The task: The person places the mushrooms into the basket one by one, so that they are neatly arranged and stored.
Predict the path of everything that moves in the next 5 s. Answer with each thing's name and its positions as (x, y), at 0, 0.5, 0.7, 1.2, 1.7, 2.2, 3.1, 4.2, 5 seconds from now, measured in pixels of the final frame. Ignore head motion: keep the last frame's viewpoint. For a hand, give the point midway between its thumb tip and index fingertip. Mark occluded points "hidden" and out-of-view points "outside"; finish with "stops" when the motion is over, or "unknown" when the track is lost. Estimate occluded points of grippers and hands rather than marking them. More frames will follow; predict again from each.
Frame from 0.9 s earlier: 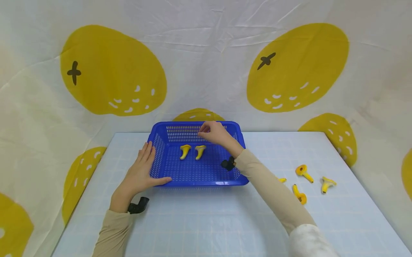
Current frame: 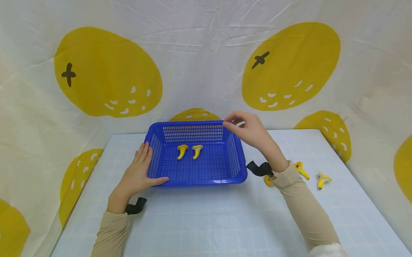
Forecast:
yellow chanterelle mushroom: (268, 181) (268, 181) (268, 181) (268, 181) (268, 181) (271, 178) (270, 181) (268, 173) (268, 164)
right hand: (223, 124) (259, 127) (266, 135) (274, 161) (276, 178) (275, 180) (270, 183) (268, 173) (268, 163)

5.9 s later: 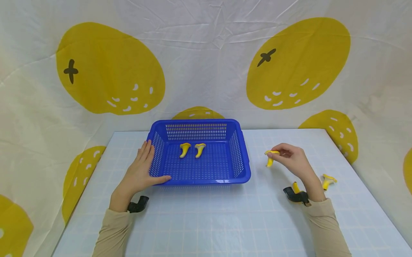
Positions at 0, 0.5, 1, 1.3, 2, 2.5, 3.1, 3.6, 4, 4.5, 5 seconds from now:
yellow chanterelle mushroom: (271, 158) (268, 153) (264, 147) (261, 143) (248, 134) (236, 129) (220, 127) (214, 132) (213, 140) (213, 144) (215, 148)
right hand: (270, 154) (269, 149) (263, 143) (260, 139) (246, 129) (234, 124) (217, 123) (210, 130) (209, 137) (211, 142) (212, 145)

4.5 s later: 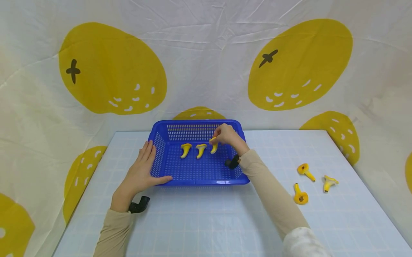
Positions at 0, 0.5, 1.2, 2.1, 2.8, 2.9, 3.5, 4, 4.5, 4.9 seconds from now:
right hand: (212, 142) (214, 146) (215, 148) (214, 147) (212, 134) (214, 132) (244, 125) (278, 130) (306, 144) (314, 158)

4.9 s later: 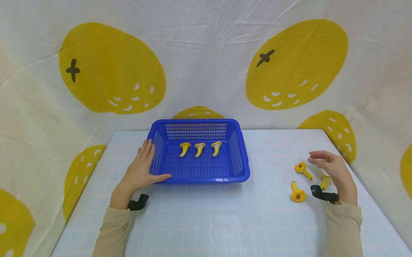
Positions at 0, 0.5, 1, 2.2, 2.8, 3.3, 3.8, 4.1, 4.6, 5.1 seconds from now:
yellow chanterelle mushroom: (303, 170) (303, 170) (302, 170) (301, 171) (302, 166) (300, 161) (297, 156) (293, 153) (284, 149) (269, 143)
right hand: (311, 156) (304, 166) (301, 169) (299, 170) (298, 164) (297, 159) (295, 153) (293, 150) (283, 146) (267, 138)

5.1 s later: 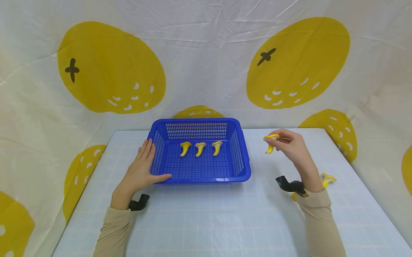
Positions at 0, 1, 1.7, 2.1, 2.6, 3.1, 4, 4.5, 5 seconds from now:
yellow chanterelle mushroom: (271, 143) (237, 131) (213, 129) (197, 134) (186, 145) (183, 155) (184, 162) stops
right hand: (268, 138) (233, 127) (208, 126) (193, 130) (182, 141) (180, 152) (181, 159) stops

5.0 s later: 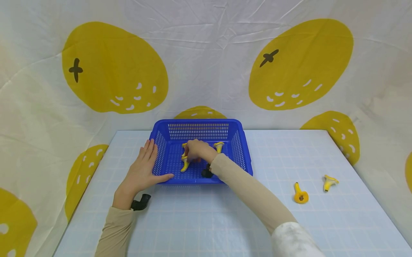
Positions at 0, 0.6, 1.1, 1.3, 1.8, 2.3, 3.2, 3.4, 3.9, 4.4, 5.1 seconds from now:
right hand: (185, 161) (185, 161) (185, 160) (185, 160) (185, 159) (183, 160) (185, 161) (186, 159) (193, 148) (226, 136) (290, 153)

